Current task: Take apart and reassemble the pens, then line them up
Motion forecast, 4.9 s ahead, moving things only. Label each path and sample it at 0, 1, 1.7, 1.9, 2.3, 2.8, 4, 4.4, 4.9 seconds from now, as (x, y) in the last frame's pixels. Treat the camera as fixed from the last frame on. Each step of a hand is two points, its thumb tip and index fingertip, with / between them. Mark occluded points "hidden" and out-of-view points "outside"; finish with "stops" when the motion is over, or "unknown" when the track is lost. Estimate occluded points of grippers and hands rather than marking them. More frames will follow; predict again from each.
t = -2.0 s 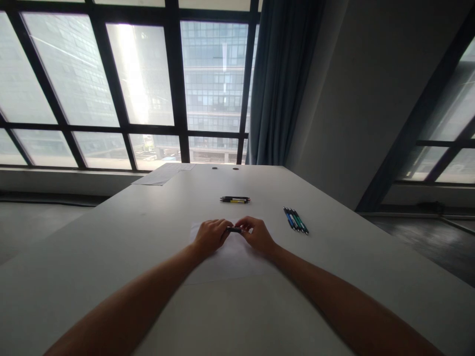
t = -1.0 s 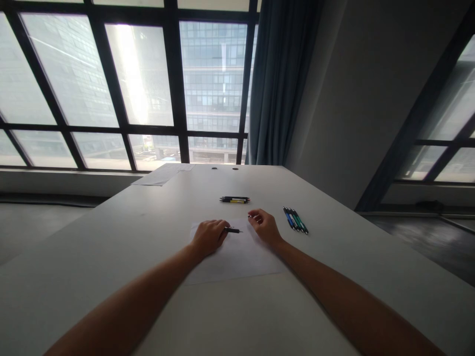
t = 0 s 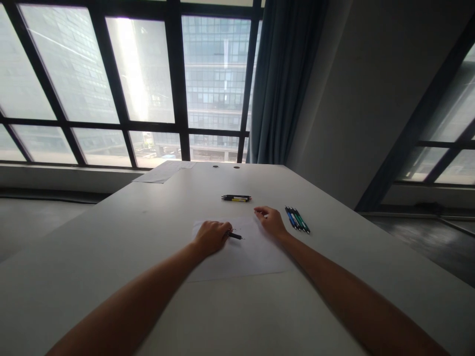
black pen with silver bands: (231, 234) (232, 235) (232, 231) (228, 232) (228, 232) (228, 233) (226, 230) (227, 224) (209, 221)
left hand: (227, 233)/(230, 231) (228, 234)/(230, 231) (231, 228)/(231, 228) (231, 231)/(231, 229) (229, 235)/(231, 231) (228, 234)/(230, 231) (231, 231)/(230, 227) (234, 227)/(227, 226) (222, 224)/(233, 217)
right hand: (256, 212)/(253, 210) (262, 207)/(260, 203) (237, 226)/(235, 227) (247, 220)/(245, 219) (258, 215)/(257, 214) (257, 214)/(256, 214) (256, 213)/(250, 211) (240, 224)/(240, 229) (249, 219)/(249, 220)

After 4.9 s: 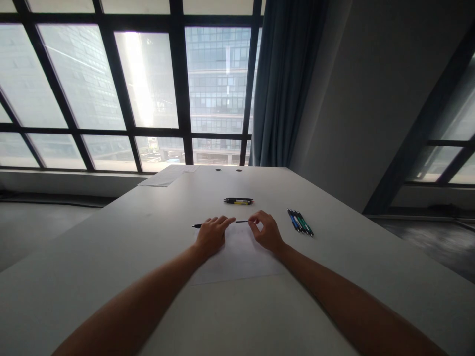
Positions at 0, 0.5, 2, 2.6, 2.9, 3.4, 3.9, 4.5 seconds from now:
black pen with silver bands: (212, 224) (208, 224) (218, 221) (235, 223) stops
thin pen refill: (242, 221) (242, 219) hidden hidden hidden hidden hidden (254, 221)
left hand: (224, 227)/(235, 220) (229, 222)/(228, 223) (227, 226)/(236, 218) (229, 225)/(228, 224) (229, 224)/(230, 222) (225, 218)/(225, 214) (221, 220)/(221, 209) (222, 226)/(224, 228)
right hand: (251, 222)/(251, 223) (255, 217)/(255, 222) (241, 231)/(237, 224) (246, 223)/(245, 223) (245, 229)/(244, 227) (249, 221)/(247, 224) (247, 224)/(246, 221) (262, 210)/(258, 211)

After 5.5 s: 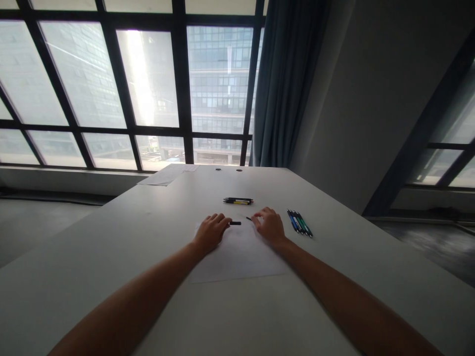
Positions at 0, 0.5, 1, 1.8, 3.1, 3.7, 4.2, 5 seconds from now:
black pen with silver bands: (231, 222) (221, 215) (218, 213) (233, 222) (229, 225) (228, 223) (228, 223) (231, 226)
left hand: (229, 225)/(232, 222) (218, 217)/(222, 214) (214, 215)/(218, 213) (230, 225)/(234, 221) (230, 227)/(229, 226) (228, 225)/(228, 224) (228, 225)/(229, 224) (231, 228)/(231, 227)
right hand: (253, 217)/(254, 218) (258, 213)/(256, 215) (257, 215)/(255, 218) (245, 220)/(244, 224) (260, 219)/(255, 214) (250, 219)/(248, 221) (246, 221)/(244, 224) (238, 227)/(238, 219)

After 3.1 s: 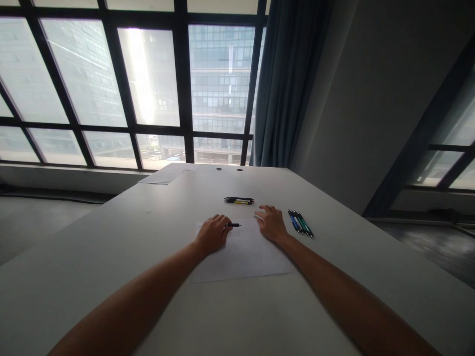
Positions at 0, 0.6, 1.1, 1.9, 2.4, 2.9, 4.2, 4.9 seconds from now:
small pen tip cone: hidden hidden hidden hidden hidden (259, 211) (241, 223) hidden
right hand: (260, 218)/(256, 213) (251, 218)/(249, 220) (247, 220)/(245, 223) (239, 226)/(239, 218) (262, 217)/(255, 214) (260, 212)/(256, 212) (242, 220)/(239, 220) (239, 225)/(241, 229)

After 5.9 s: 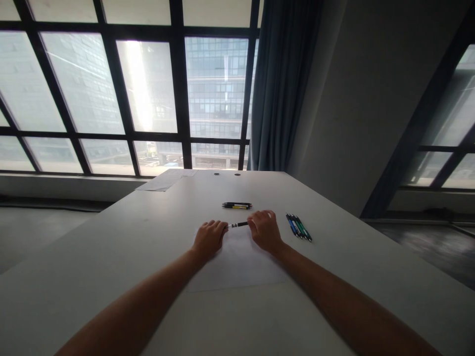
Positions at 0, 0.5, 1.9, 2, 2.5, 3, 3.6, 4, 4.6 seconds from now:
black pen with silver bands: (237, 224) (255, 225) (261, 217) (256, 215) (257, 226) (260, 224) (250, 225) (240, 221) (238, 223)
left hand: (227, 229)/(228, 227) (228, 235)/(226, 234) (225, 235)/(225, 237) (225, 235)/(225, 236) (225, 235)/(225, 237) (225, 235)/(226, 236) (232, 233)/(231, 232) (226, 229)/(225, 231) (226, 226)/(224, 227)
right hand: (248, 220)/(247, 222) (242, 232)/(246, 228) (253, 208)/(250, 217) (247, 213)/(248, 218) (249, 227)/(249, 231) (250, 225)/(252, 229) (240, 222)/(237, 226) (258, 205)/(242, 219) (245, 221)/(245, 223)

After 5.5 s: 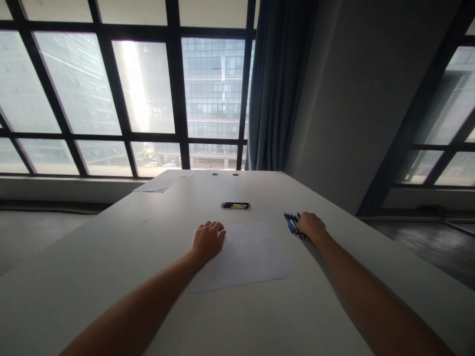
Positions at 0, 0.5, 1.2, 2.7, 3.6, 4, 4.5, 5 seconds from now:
black pen with silver bands: (303, 222) (298, 221) (291, 220) stops
black pen: hidden hidden hidden (227, 221) (229, 226) (233, 225) stops
left hand: (224, 231)/(223, 231) (223, 232)/(223, 234) (222, 238)/(227, 239) (224, 220)/(226, 219) (229, 229)/(230, 223) (230, 230)/(230, 225) (224, 226)/(223, 233) (228, 230)/(227, 229)
right hand: (299, 224)/(302, 222) (284, 220)/(291, 218) (260, 213)/(259, 207) (238, 232)/(233, 225) (238, 232)/(236, 227) (244, 220)/(242, 223) (248, 221)/(249, 232) (245, 226)/(243, 224)

